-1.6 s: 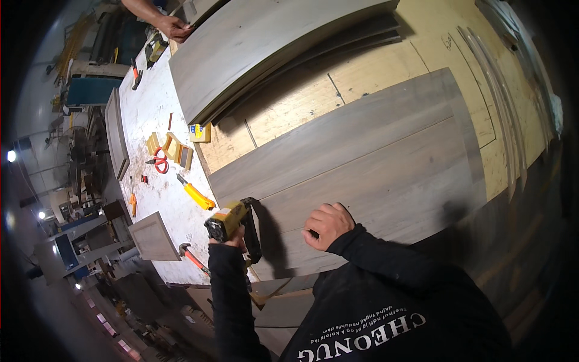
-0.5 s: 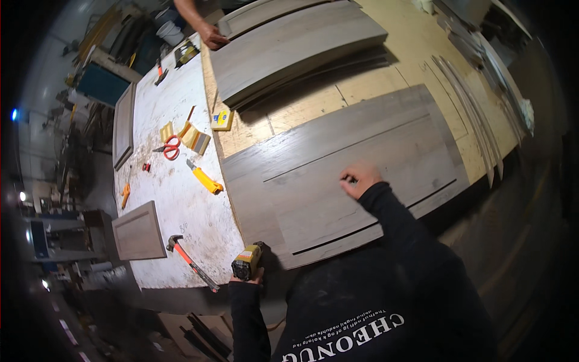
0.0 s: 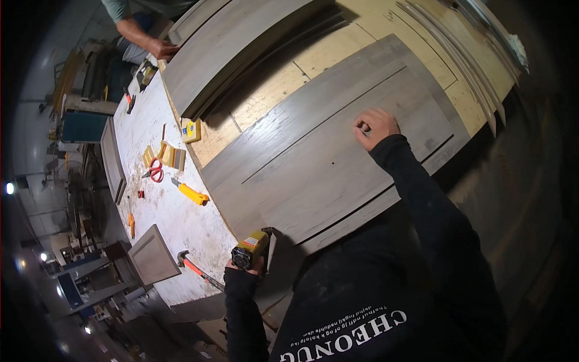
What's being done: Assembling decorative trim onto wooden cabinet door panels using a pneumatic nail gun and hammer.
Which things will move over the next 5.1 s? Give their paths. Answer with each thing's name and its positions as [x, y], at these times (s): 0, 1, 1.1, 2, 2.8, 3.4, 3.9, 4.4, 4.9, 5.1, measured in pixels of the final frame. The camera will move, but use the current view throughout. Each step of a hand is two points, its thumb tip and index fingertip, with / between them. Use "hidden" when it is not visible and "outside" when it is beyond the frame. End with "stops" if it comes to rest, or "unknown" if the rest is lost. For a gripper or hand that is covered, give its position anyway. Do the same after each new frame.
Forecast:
yellow pneumatic nail gun: [253, 249] [239, 233] [240, 232] [320, 260] [320, 250] [358, 234] [366, 223] [403, 190] [429, 169] [432, 164]
left hand: [261, 258]/[249, 247] [253, 237]/[242, 223] [253, 236]/[243, 222] [337, 263]/[314, 257] [334, 250]/[327, 257] [373, 237]/[355, 237] [381, 227]/[362, 225] [416, 199]/[400, 196] [442, 182]/[425, 175] [443, 176]/[428, 170]
right hand: [361, 129]/[363, 127] [360, 129]/[362, 127] [360, 129]/[363, 127] [429, 130]/[428, 106] [434, 129]/[426, 112] [431, 130]/[421, 112] [429, 131]/[419, 114] [429, 130]/[420, 114] [426, 127]/[418, 115] [426, 125]/[419, 114]

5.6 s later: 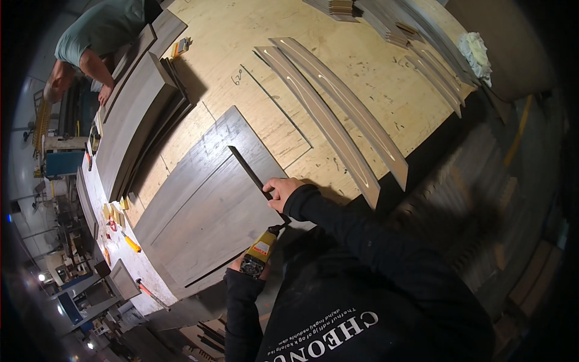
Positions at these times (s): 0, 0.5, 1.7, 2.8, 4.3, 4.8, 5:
yellow pneumatic nail gun: [260, 252] [259, 246] [218, 221] [207, 170] [214, 223] [219, 185] [218, 181]
left hand: [269, 263]/[258, 253] [268, 258]/[257, 247] [229, 236]/[215, 223] [217, 180]/[211, 173] [229, 236]/[219, 219] [232, 198]/[225, 183] [230, 192]/[225, 179]
right hand: [272, 202]/[269, 189] [271, 201]/[269, 188] [267, 202]/[267, 176] [260, 190]/[260, 168] [265, 194]/[260, 164] [278, 222]/[271, 186] unknown

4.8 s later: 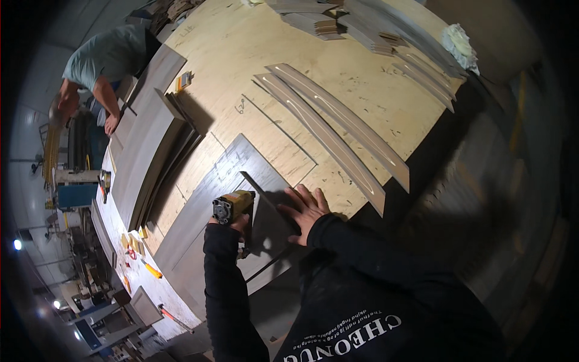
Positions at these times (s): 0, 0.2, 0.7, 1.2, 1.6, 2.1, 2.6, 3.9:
yellow pneumatic nail gun: [234, 207] [234, 204] [242, 222] [247, 224] [248, 241] [189, 283] [179, 239] [176, 249]
left hand: [248, 218]/[240, 206] [246, 213]/[240, 202] [253, 231]/[246, 216] [260, 236]/[253, 223] [274, 236]/[258, 228] [210, 293]/[194, 281] [195, 247]/[189, 238] [187, 257]/[185, 250]

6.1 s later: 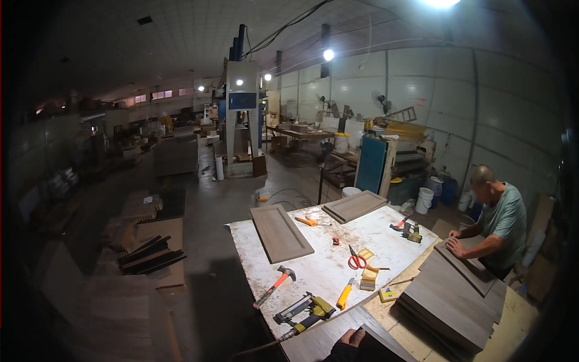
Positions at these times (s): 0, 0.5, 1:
grey wooden cabinet door panel: [380, 351] [360, 355] outside
left hand: [362, 332]/[352, 327] [354, 331]/[351, 332] [348, 333]/[351, 335]

